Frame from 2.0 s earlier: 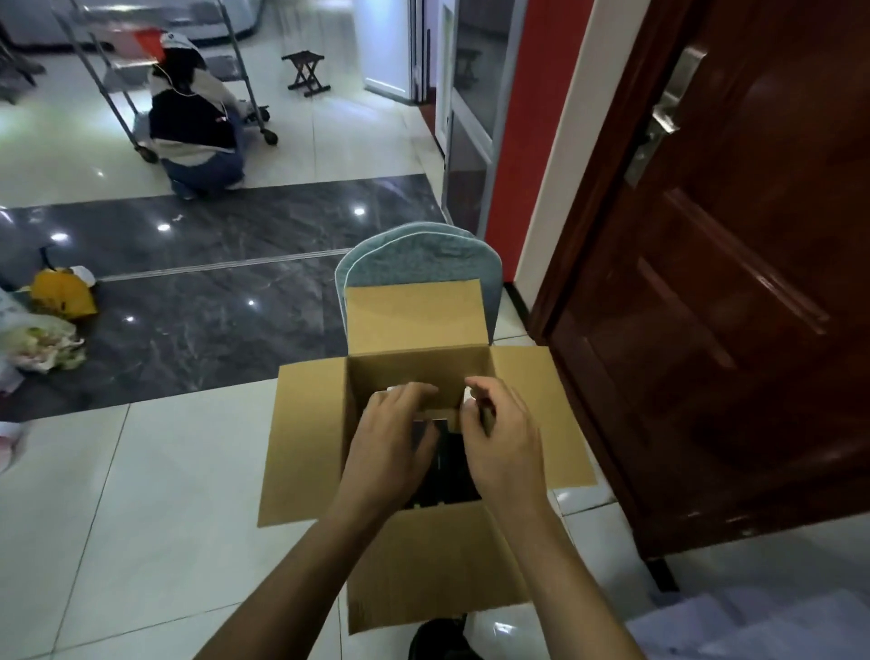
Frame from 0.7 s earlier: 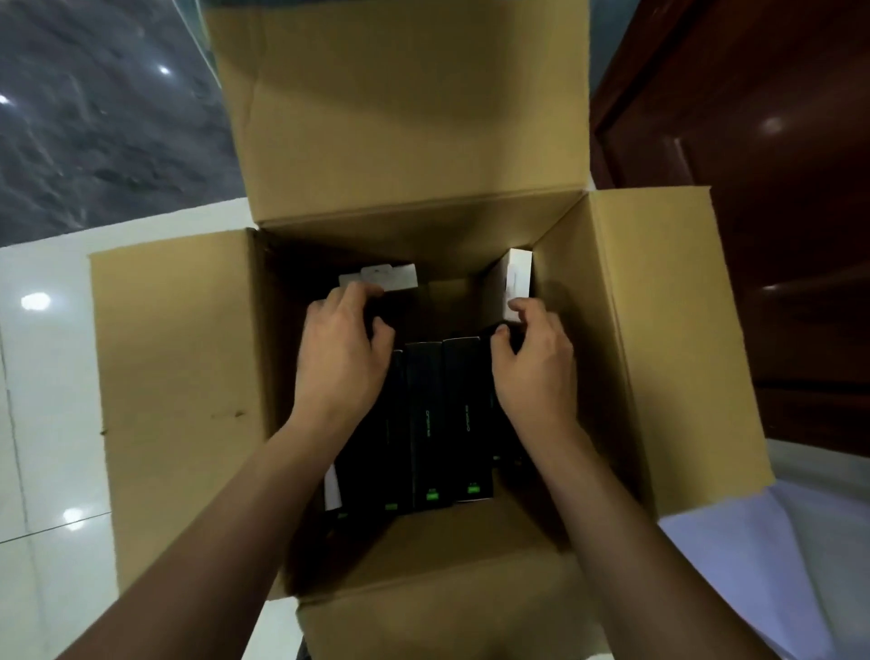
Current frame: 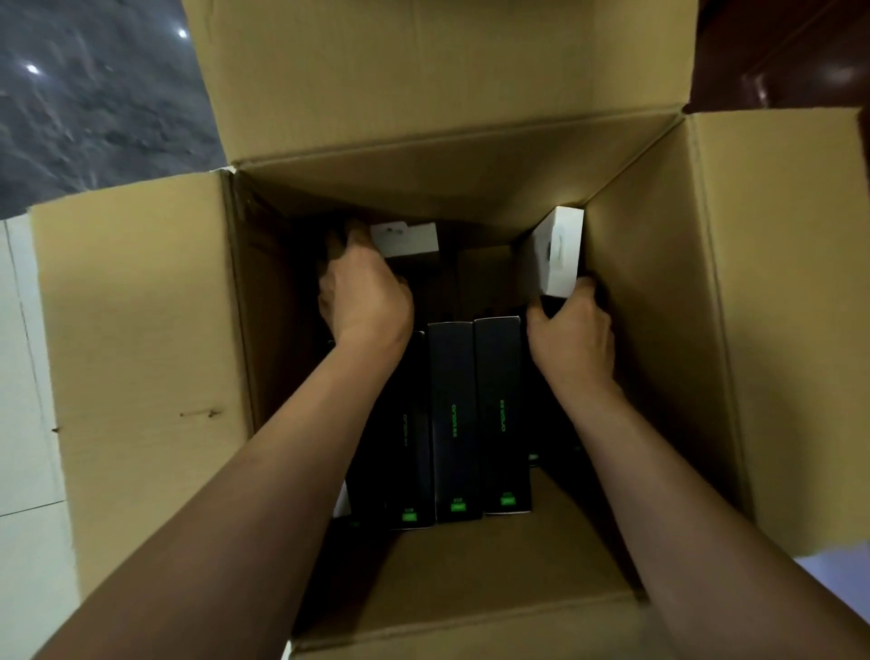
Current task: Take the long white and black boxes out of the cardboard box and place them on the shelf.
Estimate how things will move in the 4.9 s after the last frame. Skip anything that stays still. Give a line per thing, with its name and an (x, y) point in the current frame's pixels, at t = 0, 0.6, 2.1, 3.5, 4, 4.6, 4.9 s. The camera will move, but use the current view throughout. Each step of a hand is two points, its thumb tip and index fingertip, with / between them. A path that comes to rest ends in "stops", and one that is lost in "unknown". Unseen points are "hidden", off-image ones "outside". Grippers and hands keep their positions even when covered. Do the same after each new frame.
long white box with blue sticker: (402, 244) (421, 261) (441, 427) (725, 531) hidden hidden hidden
long white box with green sticker: (559, 253) (538, 261) (506, 426) (751, 458) hidden hidden hidden
left hand: (390, 276)/(365, 232) (397, 279)/(374, 243) (480, 343)/(423, 314) (695, 589)/(661, 384) unknown
right hand: (535, 295)/(569, 289) (539, 304)/(565, 286) (500, 361)/(547, 338) outside unknown

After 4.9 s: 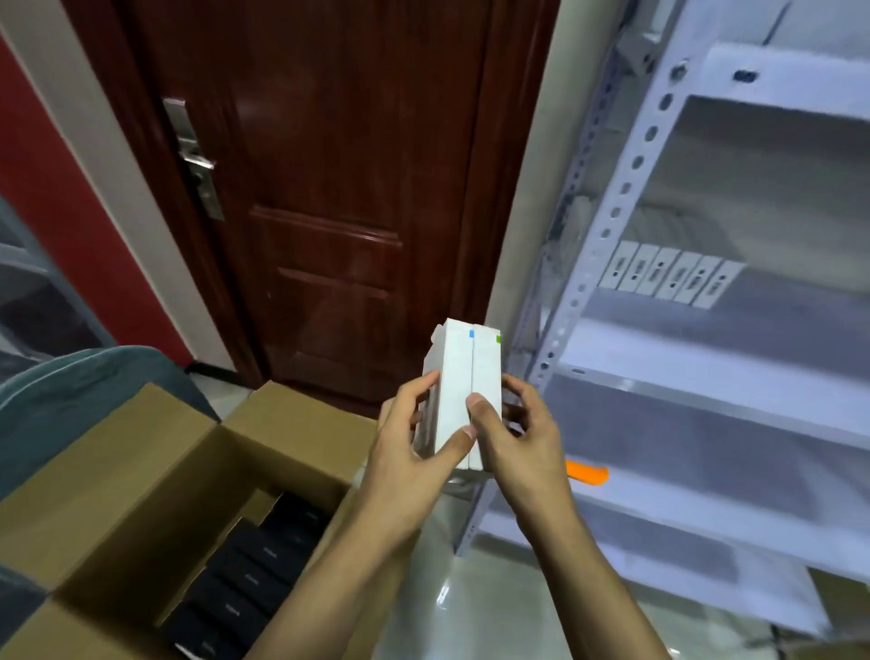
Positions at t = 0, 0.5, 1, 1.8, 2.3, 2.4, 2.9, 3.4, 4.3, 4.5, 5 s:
long white box with blue sticker: (453, 393) (701, 429) (824, 437) (813, 369) (804, 337) (798, 332) (788, 296) (774, 278) (738, 264) stops
long white box with green sticker: (487, 393) (737, 436) (855, 447) (831, 379) (824, 347) (819, 341) (805, 316) (782, 294) (757, 266) stops
left hand: (482, 433)/(451, 372) (736, 472)/(705, 408) (862, 479)/(845, 419) (839, 392)/(832, 345) (827, 353)/(815, 316) (820, 347)/(813, 313) (818, 313)/(793, 293) (804, 298)/(788, 261) (753, 271)/(755, 239) (745, 275)/(747, 242) (766, 284)/(754, 256)
right hand: (486, 396)/(500, 372) (750, 437)/(764, 411) outside (867, 394)/(863, 364) (854, 349)/(856, 333) (847, 344)/(847, 327) (830, 312)/(835, 306) (807, 300)/(804, 283) (783, 264)/(780, 253) (783, 263)/(780, 250) (797, 284)/(796, 270)

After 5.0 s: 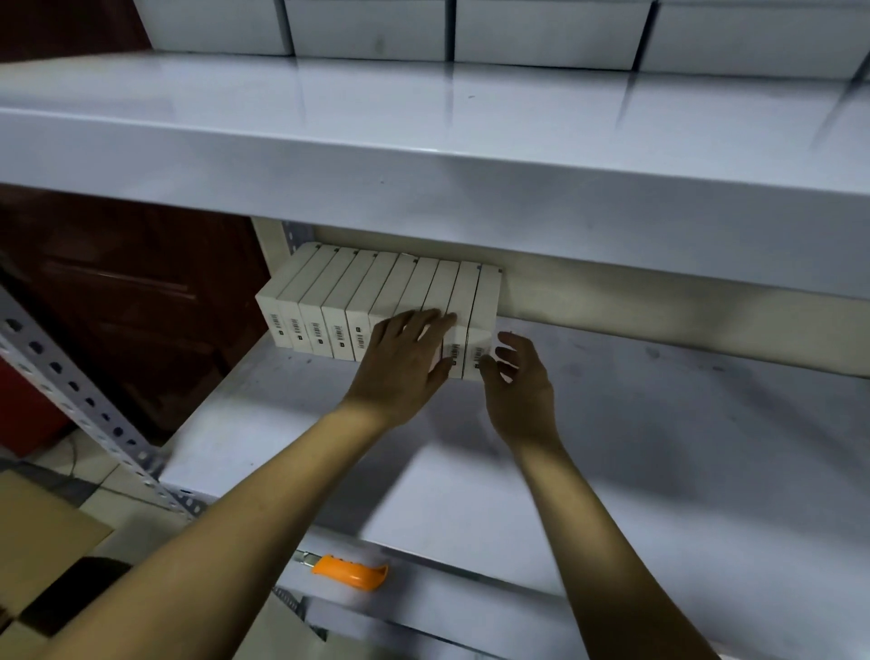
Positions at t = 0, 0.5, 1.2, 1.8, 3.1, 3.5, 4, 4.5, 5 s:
left hand: (446, 360)/(446, 320) (392, 401)/(388, 370) (134, 495)/(135, 459) outside outside outside outside outside outside
right hand: (486, 357)/(499, 335) (426, 385)/(429, 352) (162, 469)/(153, 435) outside outside outside outside outside outside

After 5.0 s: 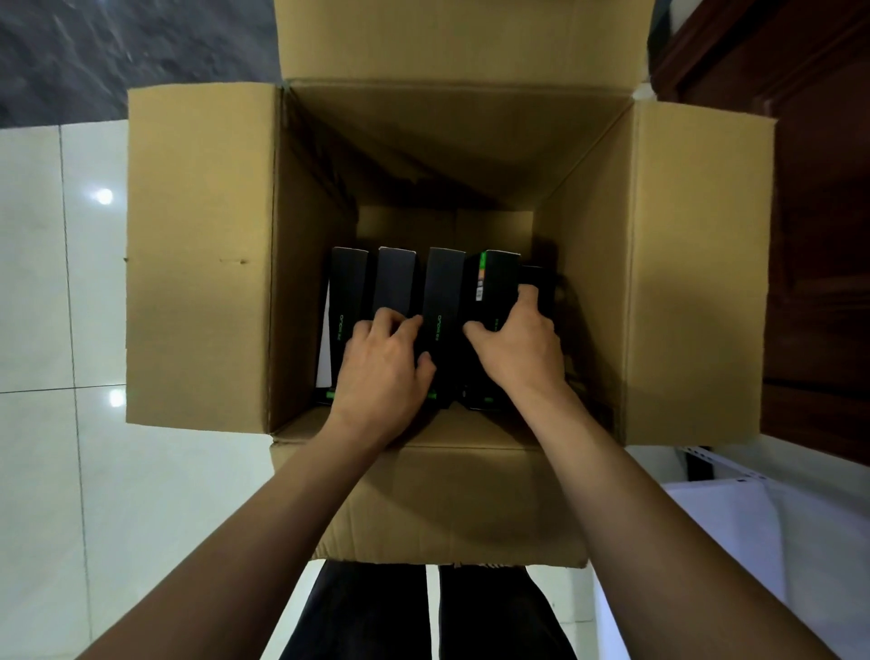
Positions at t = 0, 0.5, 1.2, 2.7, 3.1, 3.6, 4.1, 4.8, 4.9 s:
long black box: (442, 320) (443, 321) (438, 308) (723, 527) hidden hidden hidden hidden hidden
long black box: (495, 320) (521, 324) (528, 313) outside hidden hidden hidden hidden hidden
left hand: (426, 347)/(414, 307) (462, 349)/(447, 272) (453, 351)/(438, 264) unknown
right hand: (473, 321)/(512, 290) (498, 326)/(559, 261) (505, 339)/(570, 254) unknown

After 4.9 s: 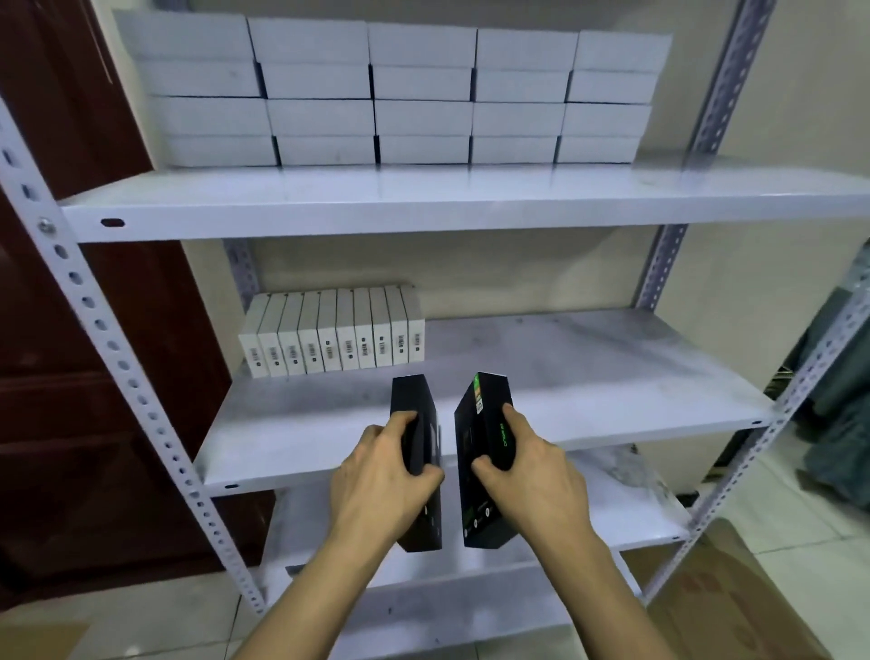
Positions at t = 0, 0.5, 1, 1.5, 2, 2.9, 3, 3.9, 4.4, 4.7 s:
long black box: (417, 460) (429, 412) (443, 397) (460, 382) (478, 366) (466, 332) (465, 329) (462, 321) stops
long black box: (485, 459) (509, 410) (515, 395) (505, 378) (506, 362) (487, 330) (484, 326) (481, 318) stops
left hand: (432, 460)/(411, 402) (444, 400)/(426, 357) (464, 382)/(445, 348) (474, 358)/(463, 336) (481, 338)/(463, 336) (479, 339)/(467, 314) (476, 335)/(467, 310) (471, 338)/(455, 311) (469, 370)/(459, 349) (448, 393)/(437, 373)
right hand: (481, 449)/(505, 394) (502, 395)/(525, 357) (499, 372)/(526, 352) (511, 350)/(511, 332) (519, 342)/(520, 335) (504, 326)/(498, 320) (500, 320)/(495, 315) (504, 320)/(502, 318) (496, 359)/(490, 342) (471, 377)/(459, 364)

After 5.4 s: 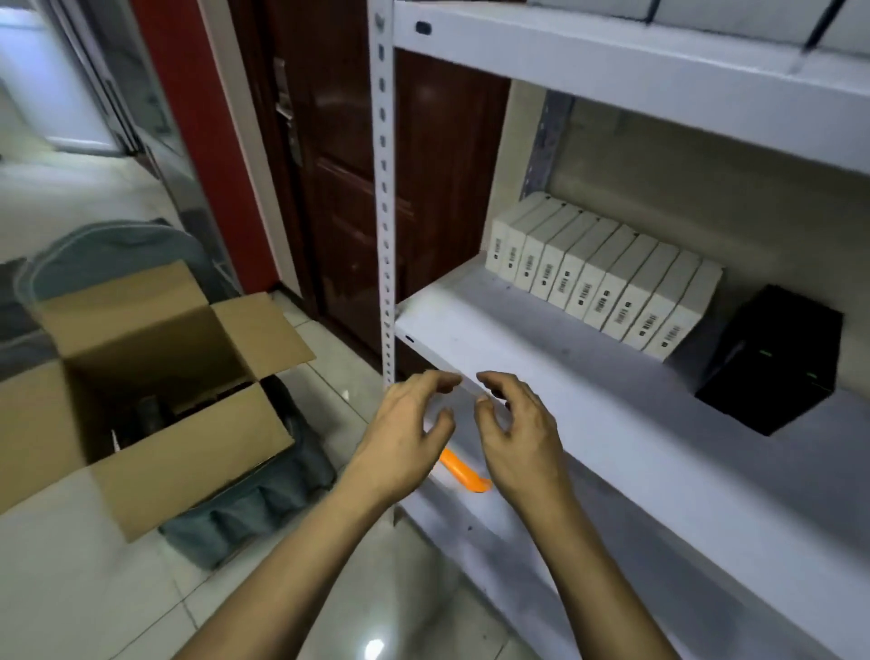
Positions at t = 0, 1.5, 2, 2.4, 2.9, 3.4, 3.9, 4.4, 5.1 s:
long black box: hidden (104, 409) (104, 409) (104, 409) (104, 409) (110, 412) (124, 421) (129, 425) (111, 379)
long black box: hidden (117, 392) (117, 392) (117, 392) (138, 409) (159, 402) (182, 389) (180, 390) (158, 347)
left hand: (445, 409)/(459, 377) (75, 366)/(73, 347) (69, 390)/(64, 375) (95, 402)/(89, 393) (119, 415)/(112, 406) (130, 417)/(113, 414) (147, 439)/(123, 421) (147, 440)/(123, 407) (129, 385)/(88, 369)
right hand: (483, 399)/(477, 377) (108, 324)/(104, 319) (133, 354)/(136, 340) (135, 394)/(148, 367) (132, 432)/(161, 393) (156, 418)/(179, 395) (187, 408)/(199, 371) (188, 416)/(186, 371) (168, 366)/(183, 333)

